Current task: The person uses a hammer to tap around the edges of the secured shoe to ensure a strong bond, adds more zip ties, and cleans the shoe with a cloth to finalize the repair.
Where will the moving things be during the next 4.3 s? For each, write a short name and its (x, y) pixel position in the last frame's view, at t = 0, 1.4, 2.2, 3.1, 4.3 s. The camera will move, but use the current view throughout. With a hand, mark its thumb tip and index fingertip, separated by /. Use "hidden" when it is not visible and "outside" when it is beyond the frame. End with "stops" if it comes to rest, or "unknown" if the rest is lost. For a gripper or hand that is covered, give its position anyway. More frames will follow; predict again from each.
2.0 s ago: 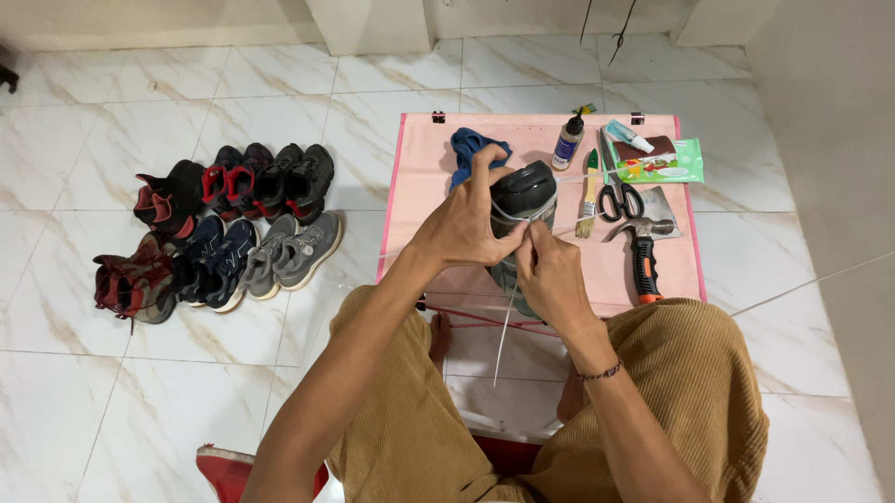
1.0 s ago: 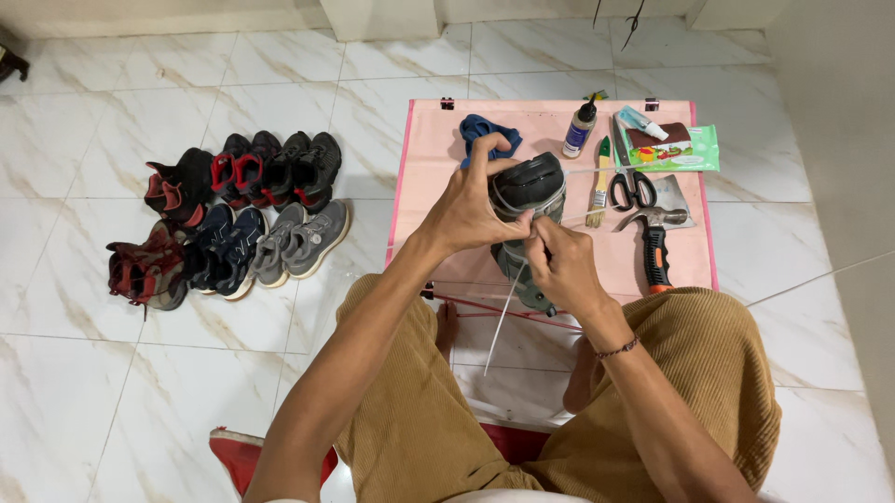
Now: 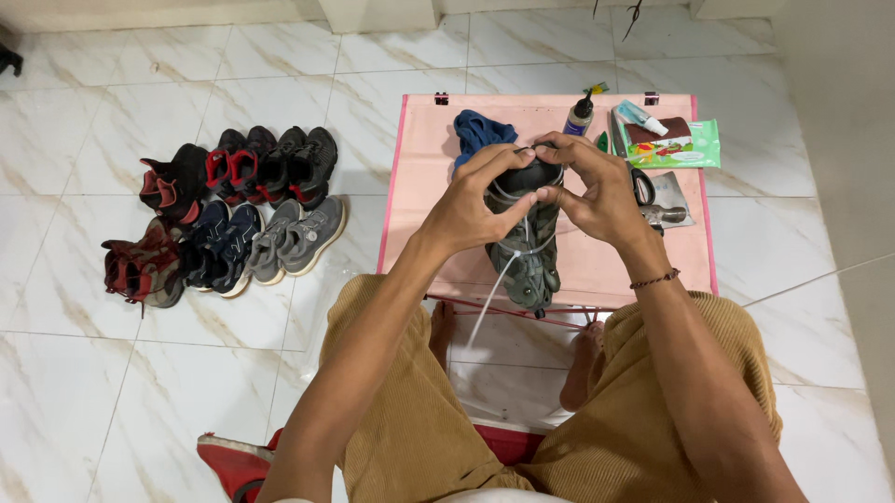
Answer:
claw hammer with black and orange handle: (657, 224) (741, 191) (609, 143) (607, 156) (555, 151)
left hand: (535, 194)/(532, 165) (536, 177)/(519, 157) (545, 170)/(543, 137) (550, 179)/(516, 130) (554, 187)/(508, 136)
right hand: (530, 191)/(535, 156) (766, 180)/(744, 178) (637, 123)/(627, 129) (615, 146)/(607, 141) (578, 167)/(573, 129)

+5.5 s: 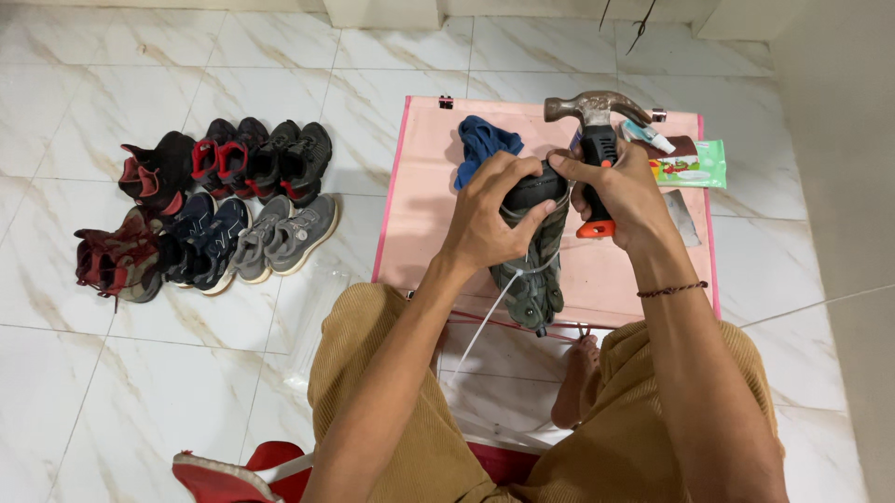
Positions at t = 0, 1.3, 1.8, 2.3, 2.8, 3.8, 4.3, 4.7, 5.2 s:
claw hammer with black and orange handle: (597, 156) (643, 205) (633, 207) (621, 203) (639, 197) (709, 230) (652, 257) (644, 266) (644, 266)
left hand: (554, 201)/(545, 171) (573, 201)/(577, 171) (567, 201)/(562, 169) (569, 200)/(560, 169) (560, 198)/(529, 165) (549, 183)/(526, 139) (546, 168)/(525, 140) (553, 176)/(529, 150) (557, 198)/(527, 151)
right hand: (553, 157)/(573, 160) (627, 177)/(618, 206) (614, 179)/(604, 207) (610, 180)/(597, 205) (621, 177)/(627, 220) (719, 214)/(693, 234) (650, 254)/(666, 248) (569, 162)/(582, 128) (544, 183)/(552, 157)

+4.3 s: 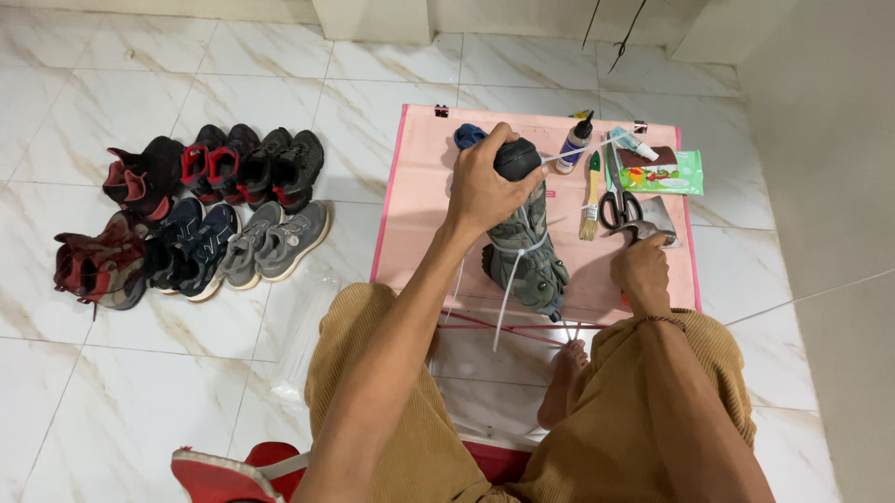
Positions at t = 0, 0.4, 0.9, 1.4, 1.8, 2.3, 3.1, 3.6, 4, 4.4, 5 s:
gray-green hiking shoe with zip ties: (522, 229) (531, 233) (534, 237) (534, 237) (536, 237) (538, 242) stops
left hand: (544, 168)/(524, 142) (550, 176)/(528, 151) (555, 195)/(527, 152) (545, 191)/(534, 156) (534, 205)/(538, 152) (548, 201)/(543, 157) (546, 209)/(551, 159) (545, 205)/(550, 161) stops
right hand: (635, 257)/(650, 251) (567, 163)/(578, 131) (543, 182)/(550, 158) (534, 190)/(554, 152) (539, 176)/(539, 152) (542, 180)/(546, 157) (537, 199)/(548, 164) (538, 195)/(554, 160) stops

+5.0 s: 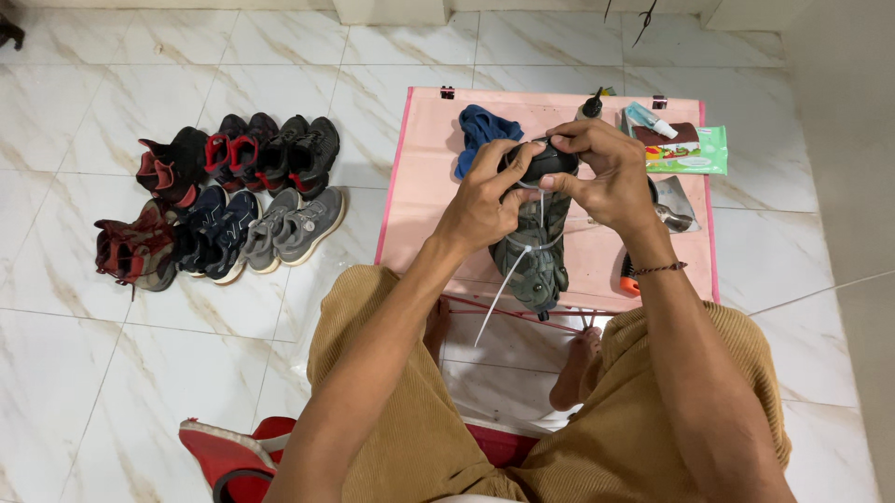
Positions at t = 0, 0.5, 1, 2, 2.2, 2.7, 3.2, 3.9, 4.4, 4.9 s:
gray-green hiking shoe with zip ties: (533, 229) (532, 217) (584, 207) (494, 190) (483, 195) (482, 190) (519, 200) (525, 205) stops
blue cloth: (484, 131) (484, 131) (484, 131) (484, 131) (484, 131) (526, 129) (539, 145) (546, 140) (558, 136) (547, 135)
left hand: (539, 185)/(543, 144) (551, 177)/(531, 94) (566, 205)/(558, 146) (483, 161)/(455, 130) (464, 168)/(429, 142) (469, 165)/(437, 137) (517, 153)/(493, 106) (531, 168)/(516, 116) stops
right hand: (536, 177)/(553, 144) (538, 155)/(547, 112) (698, 104)/(670, 79) (673, 77)/(648, 80) (531, 149)/(528, 136) (541, 127)/(555, 124) (533, 126)/(547, 106) (543, 136)/(531, 127) (559, 123)/(546, 113) (543, 145)/(518, 144)

